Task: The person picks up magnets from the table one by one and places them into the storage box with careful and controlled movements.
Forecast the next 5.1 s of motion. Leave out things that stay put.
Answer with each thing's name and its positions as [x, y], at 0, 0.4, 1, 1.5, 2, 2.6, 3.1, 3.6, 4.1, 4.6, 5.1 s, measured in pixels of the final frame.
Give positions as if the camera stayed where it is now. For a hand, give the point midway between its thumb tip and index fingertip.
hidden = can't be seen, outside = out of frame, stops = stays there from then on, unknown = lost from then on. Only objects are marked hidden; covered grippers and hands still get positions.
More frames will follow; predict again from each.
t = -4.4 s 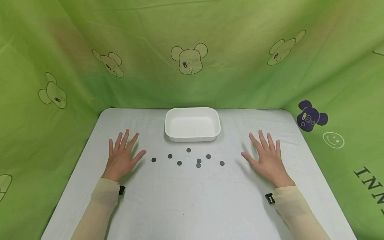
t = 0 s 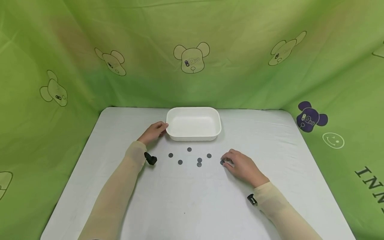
small dark round magnet: [222, 162] [223, 162] [223, 163] [223, 164] [222, 163] [220, 155] [214, 143] [208, 136] [205, 130] [201, 125] [197, 123]
right hand: [233, 163] [233, 163] [233, 164] [234, 164] [235, 163] [234, 155] [227, 143] [221, 135] [218, 129] [214, 124] [209, 122]

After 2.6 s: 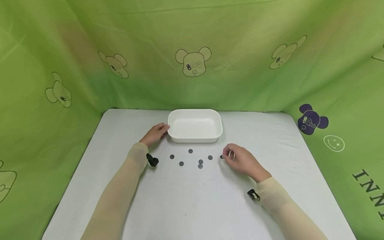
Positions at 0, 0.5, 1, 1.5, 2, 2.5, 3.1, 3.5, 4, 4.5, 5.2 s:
small dark round magnet: [221, 157] [215, 145] [209, 138] [206, 132] [202, 127] [198, 125] [195, 127] [196, 127] [196, 128] [197, 131] [198, 132]
right hand: [235, 157] [228, 145] [222, 137] [219, 131] [215, 126] [210, 124] [207, 126] [208, 126] [207, 127] [210, 129] [211, 130]

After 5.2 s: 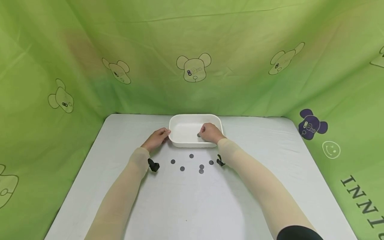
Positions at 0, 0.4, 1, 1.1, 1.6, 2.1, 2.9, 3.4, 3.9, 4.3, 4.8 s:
right hand: [211, 134] [211, 132] [210, 129] [210, 129] [215, 134] [219, 142] [221, 158] [221, 162] stops

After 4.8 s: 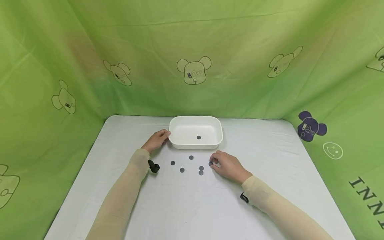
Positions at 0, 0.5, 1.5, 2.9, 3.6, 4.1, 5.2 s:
small dark round magnet: [211, 163] [211, 164] [210, 163] [210, 164] [207, 157] [207, 151] [204, 137]
right hand: [221, 164] [221, 165] [221, 164] [222, 164] [220, 158] [219, 151] [217, 137]

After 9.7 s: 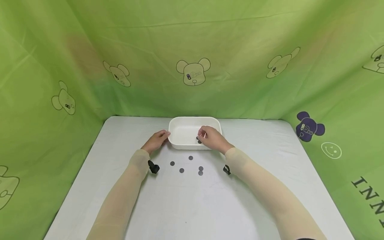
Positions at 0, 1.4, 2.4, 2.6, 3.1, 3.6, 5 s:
right hand: [209, 137] [212, 154] [211, 166] [211, 167] [211, 169] stops

